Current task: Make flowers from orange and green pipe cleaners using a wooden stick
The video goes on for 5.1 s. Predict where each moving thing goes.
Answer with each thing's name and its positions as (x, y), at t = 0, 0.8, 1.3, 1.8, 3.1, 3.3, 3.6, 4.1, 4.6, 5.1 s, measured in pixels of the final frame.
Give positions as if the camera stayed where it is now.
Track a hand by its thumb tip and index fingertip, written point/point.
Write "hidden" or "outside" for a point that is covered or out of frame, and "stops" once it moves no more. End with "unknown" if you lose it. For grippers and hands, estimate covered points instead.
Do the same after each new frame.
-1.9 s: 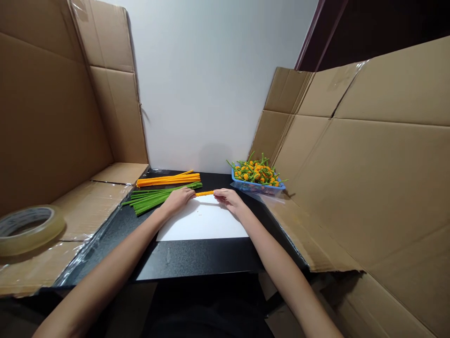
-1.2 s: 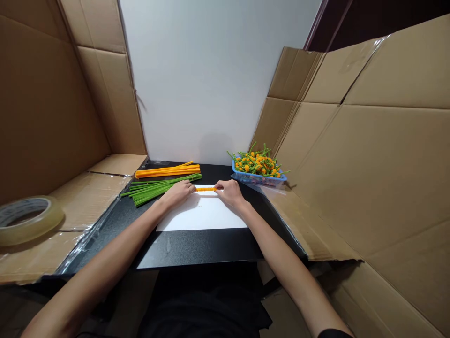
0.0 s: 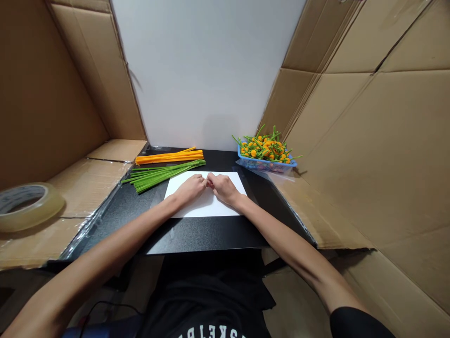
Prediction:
coiled orange pipe cleaner: (207, 183) (205, 177) hidden hidden (190, 181) (190, 181) (199, 183) (198, 175) (201, 178) (206, 177)
thin wooden stick: hidden hidden (213, 176) (232, 168) stops
green pipe cleaner: hidden hidden hidden hidden (213, 159) (218, 158) (251, 169) (242, 168) stops
left hand: (203, 185)/(204, 189) (199, 179)/(201, 177) (203, 180)/(199, 181) (208, 181)/(205, 181) (207, 159)/(209, 160) (212, 170)/(213, 164) (208, 185)/(207, 182) (207, 177)/(204, 174) (209, 178)/(205, 176) (205, 179)/(204, 181)
right hand: (213, 183)/(208, 184) (213, 180)/(212, 178) (222, 176)/(222, 182) (242, 173)/(241, 173) unknown

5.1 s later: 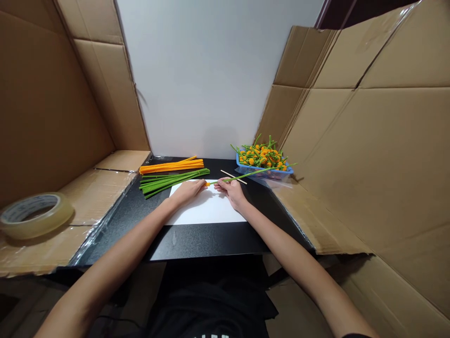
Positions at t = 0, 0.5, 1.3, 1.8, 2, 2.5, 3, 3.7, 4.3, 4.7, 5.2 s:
green pipe cleaner: (240, 177) (236, 177) (226, 177) (225, 176) (223, 177) (225, 177) (221, 176) (219, 179) (217, 180) (216, 183) (214, 186)
left hand: (206, 187)/(204, 189) (209, 183)/(208, 191) (214, 181)/(214, 194) (215, 186)/(217, 193) (214, 184)/(216, 191) (214, 183)/(216, 190) (214, 184)/(214, 191) (214, 184)/(214, 192) (216, 187)/(211, 193) stops

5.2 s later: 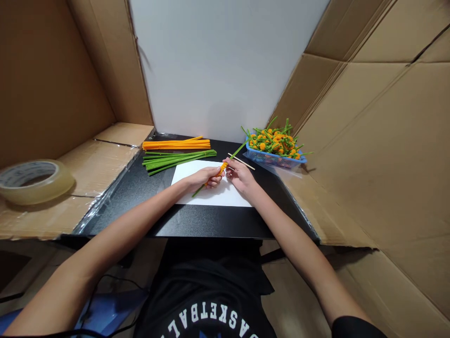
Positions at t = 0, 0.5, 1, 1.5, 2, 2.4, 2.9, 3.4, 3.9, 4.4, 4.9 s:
coiled orange pipe cleaner: (222, 169) (228, 158) (217, 173) (213, 173) (211, 172) (211, 174) (213, 163) stops
green pipe cleaner: (222, 168) (230, 158) (225, 175) (221, 175) (218, 174) (218, 176) (222, 175) (223, 173) (222, 177) (223, 172) (221, 172)
left hand: (225, 168)/(219, 176) (218, 165)/(218, 156) (216, 154)/(217, 157) (218, 154)/(218, 164) (215, 154)/(216, 165) (218, 156)/(216, 168) (223, 167)/(217, 156) (222, 164)/(221, 161) (222, 163)/(220, 162) (221, 163)/(220, 161) (219, 161)/(219, 160)
right hand: (227, 158)/(226, 161) (251, 152)/(253, 151) (230, 157)/(232, 143) (227, 157)/(224, 144) (230, 163)/(219, 157) (229, 164)/(218, 161) (230, 159)/(226, 158) (231, 160)/(227, 160) (224, 160)/(226, 161) (229, 160)/(225, 161) (230, 160)/(227, 162)

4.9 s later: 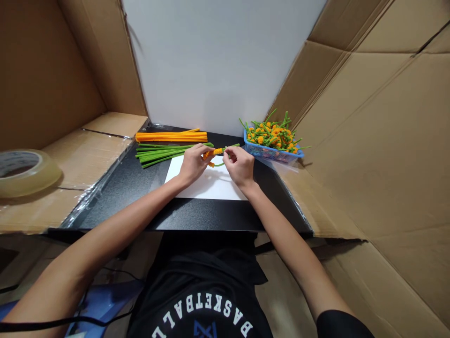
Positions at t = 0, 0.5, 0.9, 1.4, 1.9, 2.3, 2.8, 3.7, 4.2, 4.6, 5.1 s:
coiled orange pipe cleaner: (211, 154) (210, 155) (212, 156) (213, 155) (211, 157) (212, 157) (213, 159) (212, 156) (220, 153) stops
right hand: (227, 153)/(224, 155) (224, 156)/(224, 156) (226, 156)/(227, 157) (226, 157)/(227, 157) (228, 157)/(228, 157) (225, 158)/(224, 158) (221, 160)/(220, 160) (223, 156)/(224, 156) (226, 155)/(222, 151) (228, 154)/(222, 152) (224, 156)/(220, 157)

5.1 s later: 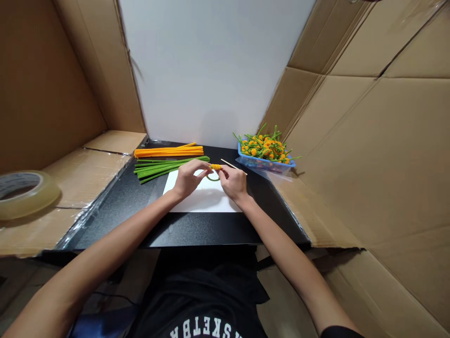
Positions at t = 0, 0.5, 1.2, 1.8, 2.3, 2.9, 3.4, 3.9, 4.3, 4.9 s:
green pipe cleaner: (214, 180) (215, 180) (214, 171) (217, 170) (216, 172) (217, 175) (217, 166) (215, 168) (216, 168) (218, 171)
left hand: (213, 171)/(210, 170) (213, 168)/(209, 167) (206, 175)/(202, 176) (203, 180)/(197, 177) (210, 169)/(207, 176) (210, 172)/(207, 172) (211, 168)/(205, 168) (209, 168)/(207, 170) (211, 173)/(209, 178) (212, 170)/(208, 173)
right hand: (219, 170)/(215, 170) (218, 170)/(217, 171) (219, 171)/(214, 165) (231, 165)/(227, 161) (223, 169)/(220, 170) (222, 171)/(220, 173) (215, 169)/(216, 174) (215, 169)/(215, 171) (216, 170)/(215, 171) (225, 164)/(224, 165)

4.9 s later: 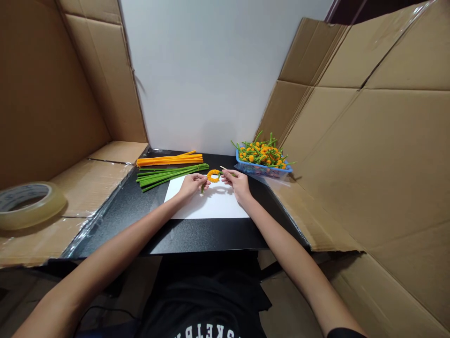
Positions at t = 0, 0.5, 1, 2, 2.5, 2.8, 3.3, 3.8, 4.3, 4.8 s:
coiled orange pipe cleaner: (214, 176) (210, 181) (210, 187) (210, 183) (207, 181) (208, 182) (206, 184) (204, 183) (202, 183) (206, 183)
green pipe cleaner: (217, 177) (215, 182) (215, 190) (215, 189) (211, 185) (210, 185) (209, 185) (208, 185) (208, 183) (211, 181)
right hand: (223, 171)/(223, 172) (221, 180)/(219, 182) (215, 183)/(213, 182) (211, 183)/(211, 185) (213, 183)/(213, 184) (212, 184)/(212, 186) (212, 184)/(207, 183) (210, 185)/(207, 185) (205, 188)/(204, 181) (210, 180)/(208, 179)

